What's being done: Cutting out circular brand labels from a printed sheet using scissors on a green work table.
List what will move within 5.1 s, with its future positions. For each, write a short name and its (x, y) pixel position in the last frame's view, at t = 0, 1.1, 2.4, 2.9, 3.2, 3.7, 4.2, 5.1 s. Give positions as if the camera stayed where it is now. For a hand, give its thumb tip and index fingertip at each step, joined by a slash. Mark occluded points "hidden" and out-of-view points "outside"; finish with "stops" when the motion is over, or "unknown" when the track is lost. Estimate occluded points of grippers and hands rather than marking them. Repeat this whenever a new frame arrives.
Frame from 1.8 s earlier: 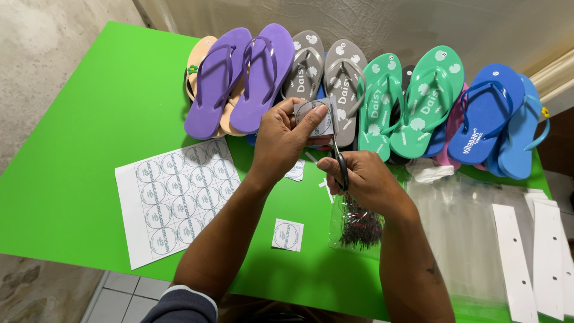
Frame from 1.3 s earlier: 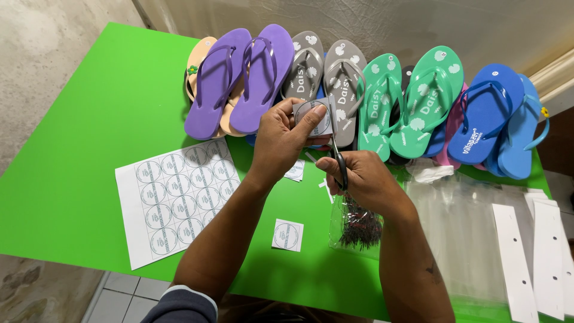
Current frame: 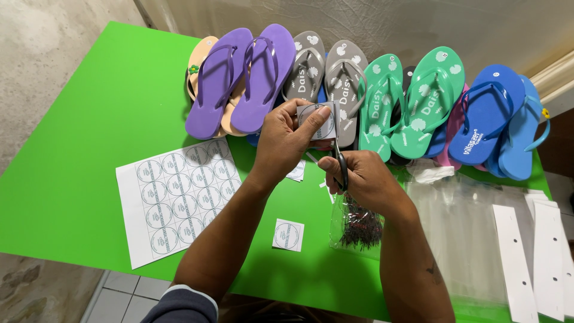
black-handled scissors: (337, 151) (337, 150) (337, 150) (336, 150) (337, 150) (337, 150) (337, 149) (492, 134)
square paper label with round logo: (316, 121) (315, 121) (315, 122) (314, 123) (316, 126) (316, 125) (315, 125) (336, 124)
left hand: (325, 110)/(322, 114) (323, 110)/(319, 113) (324, 111)/(322, 113) (324, 109)/(322, 112) (327, 113)/(324, 115) (330, 114)/(328, 115) (330, 113)/(327, 114) (326, 111)/(332, 104)
right hand: (320, 154)/(329, 186) (320, 153)/(330, 187) (320, 153)/(330, 188) (317, 154)/(329, 188) (319, 154)/(328, 187) (319, 153)/(329, 187) (318, 155)/(330, 189) (469, 119)/(435, 117)

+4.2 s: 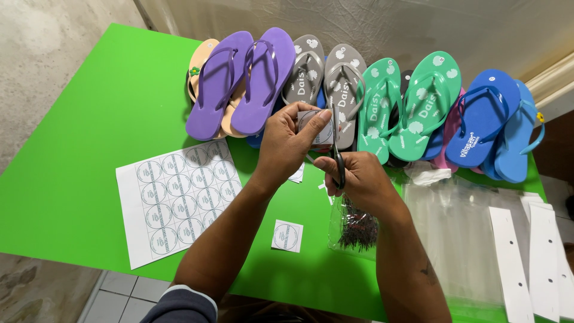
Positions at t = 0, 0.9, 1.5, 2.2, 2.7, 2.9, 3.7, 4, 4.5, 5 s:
black-handled scissors: (336, 151) (488, 136) (426, 138) (481, 141) (366, 167) (354, 176) stops
square paper label with round logo: (315, 127) (335, 126) (353, 137) (339, 111) (328, 103) (314, 97) (294, 93) (293, 93) (291, 93) (306, 112)
left hand: (329, 115)/(327, 116) (325, 113)/(331, 107) (344, 126)/(347, 125) (321, 111)/(321, 110) (311, 104)/(311, 102) (298, 99)/(297, 97) (278, 94)/(279, 93) (278, 95)/(278, 94) (277, 94)/(278, 94) (288, 113)/(289, 112)
right hand: (317, 156)/(329, 190) (465, 122)/(432, 120) (373, 138)/(400, 124) (487, 157)/(414, 126) (347, 162)/(343, 164) (334, 171)/(334, 175) (336, 169)/(333, 176) stops

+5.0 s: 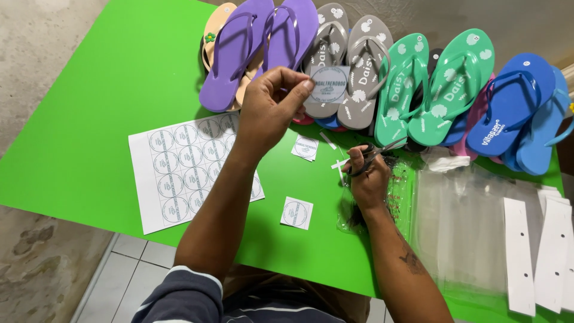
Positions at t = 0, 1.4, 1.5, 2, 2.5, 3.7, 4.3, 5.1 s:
black-handled scissors: (373, 155) (373, 153) (373, 153) (373, 153) (376, 157) (423, 127) (450, 115) (445, 115)
square paper label with round logo: (329, 84) (315, 146) stops
square paper label with round logo: (297, 213) (297, 213) (297, 213) (297, 213) (302, 216) (369, 134) (391, 106) (384, 103)
left hand: (311, 85)/(310, 84) (298, 143)/(292, 146) (297, 145)/(291, 147) (309, 174)/(302, 167) (295, 228)/(300, 204) (386, 147)/(379, 99) (378, 119)/(372, 120) (394, 114)/(388, 113)
right hand: (356, 147)/(349, 155) (352, 148)/(349, 156) (352, 147)/(349, 156) (353, 147)/(349, 155) (354, 149)/(351, 155) (390, 137)/(411, 116) (413, 108)/(441, 96) (405, 113)/(436, 98)

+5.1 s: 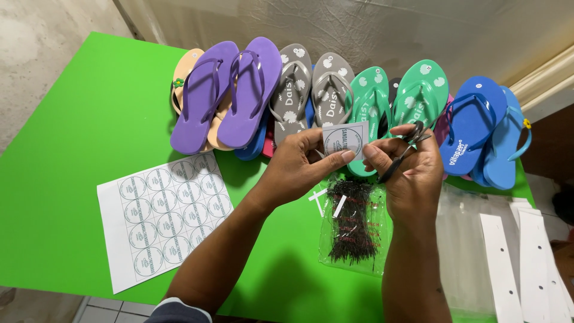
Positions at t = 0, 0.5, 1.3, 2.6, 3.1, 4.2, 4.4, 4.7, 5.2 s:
black-handled scissors: (405, 149) (402, 150) (342, 161) stops
square paper label with round logo: (346, 142) (345, 133) (318, 111) (326, 119) (327, 119) (325, 118) stops
left hand: (356, 152)/(351, 151) (351, 140)/(343, 143) (321, 117)/(316, 127) (326, 125)/(320, 133) stops
right hand: (368, 149)/(396, 133) (365, 146)/(389, 133) (325, 169)/(322, 183) (325, 170)/(328, 196) (325, 170)/(328, 197) (325, 166)/(326, 198) (323, 168)/(326, 198) stops

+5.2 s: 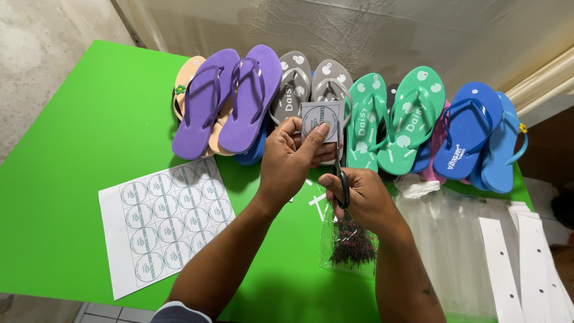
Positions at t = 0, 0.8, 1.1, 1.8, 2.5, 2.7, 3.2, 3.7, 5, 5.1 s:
square paper label with round logo: (322, 122) (315, 132) (315, 132) (314, 131) (312, 133) (313, 134) (316, 137) (316, 137) (320, 144) (320, 144)

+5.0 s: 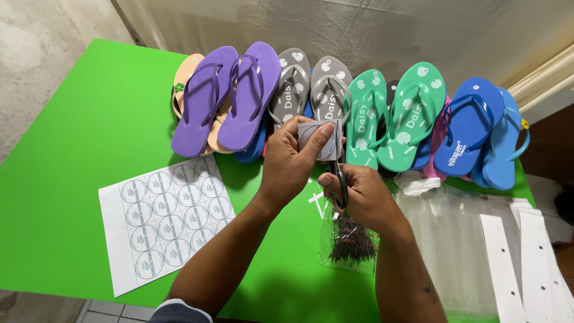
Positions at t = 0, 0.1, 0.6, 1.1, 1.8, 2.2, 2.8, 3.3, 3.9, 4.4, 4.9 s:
black-handled scissors: (337, 166) (337, 166) (337, 165) (336, 164) (336, 164) (336, 164) (355, 166) (420, 152) (426, 149) (408, 151) (346, 160)
square paper label with round logo: (318, 141) (318, 141) (318, 140) (317, 140) (316, 140) (316, 139) (320, 144) (332, 145) (366, 133) (341, 141) (313, 118)
left hand: (335, 126)/(330, 132) (331, 127)/(327, 132) (333, 125)/(330, 133) (330, 127)/(325, 134) (336, 125)/(331, 133) (336, 124)/(331, 133) (341, 130)/(337, 136) (344, 160)/(342, 149) (313, 113)/(306, 102) (345, 145)/(338, 145) (322, 120)/(316, 125)
right hand: (320, 172)/(325, 198) (320, 172)/(326, 198) (319, 172)/(327, 200) (319, 172)/(329, 200) (317, 171)/(327, 198) (317, 170)/(327, 197) (337, 176)/(345, 206) (369, 150)/(375, 144) (374, 149)/(400, 134) (356, 153)/(374, 140) (325, 173)/(331, 192)

